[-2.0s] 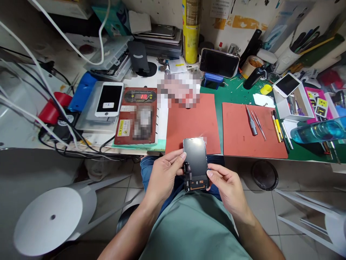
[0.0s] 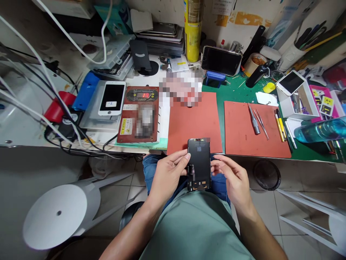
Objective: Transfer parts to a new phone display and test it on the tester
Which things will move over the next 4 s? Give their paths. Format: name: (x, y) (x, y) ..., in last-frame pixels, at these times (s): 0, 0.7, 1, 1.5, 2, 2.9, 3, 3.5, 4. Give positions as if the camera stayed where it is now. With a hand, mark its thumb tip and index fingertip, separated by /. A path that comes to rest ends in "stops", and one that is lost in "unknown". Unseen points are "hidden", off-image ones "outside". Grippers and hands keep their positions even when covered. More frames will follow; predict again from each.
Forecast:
left hand: (192, 154)/(191, 149) (193, 155)/(192, 151) (192, 155)/(192, 151) (192, 154)/(191, 150) (192, 154)/(192, 149) (191, 153)/(191, 149) (192, 153)/(191, 149) (195, 157)/(195, 152) (196, 159)/(195, 156)
right hand: (219, 161)/(213, 158) (208, 172)/(208, 163) (216, 164)/(212, 160) (207, 167)/(209, 162) (209, 165)/(208, 161) (218, 161)/(215, 157) (210, 167)/(213, 158) (200, 171)/(201, 165) (204, 169)/(203, 169)

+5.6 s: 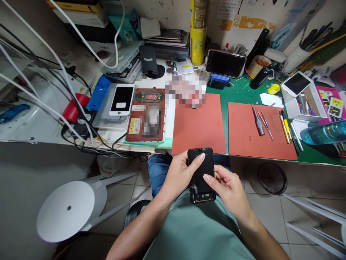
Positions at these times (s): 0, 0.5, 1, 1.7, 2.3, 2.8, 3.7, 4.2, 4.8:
black phone display assembly: (202, 175) (200, 175) (200, 174) (201, 175) (203, 166) (205, 160) (208, 154) stops
left hand: (206, 154)/(202, 164) (207, 155)/(194, 165) (207, 155)/(195, 164) (203, 152)/(196, 164) (198, 149)/(201, 155) (196, 149)/(200, 149) (207, 170)/(201, 146) (193, 162)/(202, 149) (194, 164)/(201, 149)
right hand: (206, 176)/(201, 173) (204, 178)/(201, 177) (205, 178)/(201, 178) (206, 178)/(202, 178) (215, 165)/(205, 168) (215, 169)/(206, 165) (218, 167)/(209, 161) (215, 170)/(209, 160) (214, 171)/(209, 161)

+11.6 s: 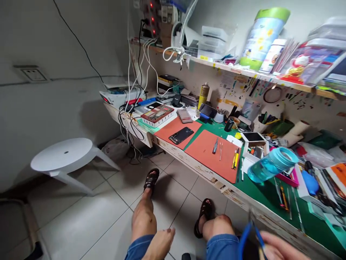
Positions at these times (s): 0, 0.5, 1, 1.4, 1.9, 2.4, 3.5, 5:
black phone display assembly: (181, 135) (181, 135) (182, 135) (180, 135) (143, 168) (127, 204) (133, 209) (161, 185)
blue-handled cutting pliers: (252, 233) (202, 142) stops
left hand: (175, 243)/(174, 236) (166, 190)/(170, 187) (181, 141)/(176, 129) (179, 139)/(175, 126) (138, 145)/(153, 149) (129, 174)/(141, 174) (140, 179)/(150, 179) (140, 178)/(142, 172)
right hand: (236, 215)/(237, 197) (205, 142)/(204, 146) (196, 146)/(196, 152) (181, 135)/(179, 143) (148, 158)/(144, 165) (148, 170)/(149, 175) (152, 177)/(152, 178) (169, 182)/(151, 183)

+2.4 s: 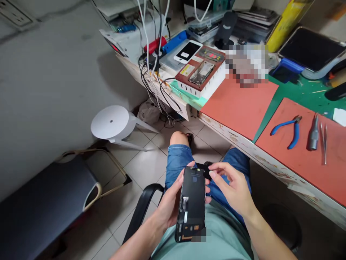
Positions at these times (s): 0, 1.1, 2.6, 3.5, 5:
black phone display assembly: (192, 204) (202, 215) (223, 183) (220, 183) (221, 176)
left hand: (186, 173)/(193, 162) (200, 181)/(203, 169) (194, 171)/(194, 161) (201, 170)/(201, 164) (203, 171)/(203, 165)
right hand: (211, 174)/(209, 175) (212, 176)/(210, 174) (237, 185)/(212, 182) (235, 187)/(210, 185) (234, 184)/(211, 177)

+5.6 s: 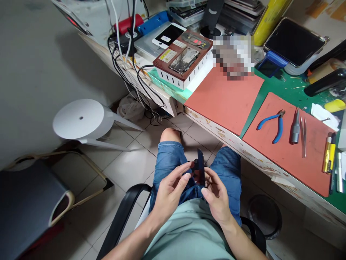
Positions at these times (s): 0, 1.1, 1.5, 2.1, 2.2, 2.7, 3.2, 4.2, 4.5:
black phone display assembly: (201, 172) (193, 174) (195, 167) (195, 165) stops
left hand: (189, 173)/(192, 165) (185, 166)/(192, 162) (191, 178)/(193, 156) (199, 185)/(193, 155) (199, 186)/(192, 154) (197, 189)/(192, 154) (191, 195)/(194, 156) (197, 186)/(191, 154) (196, 185)/(190, 155)
right hand: (201, 189)/(203, 169) (209, 181)/(200, 183) (207, 181)/(201, 180) (202, 185)/(200, 178) (203, 184)/(201, 178) (200, 187)/(200, 178) stops

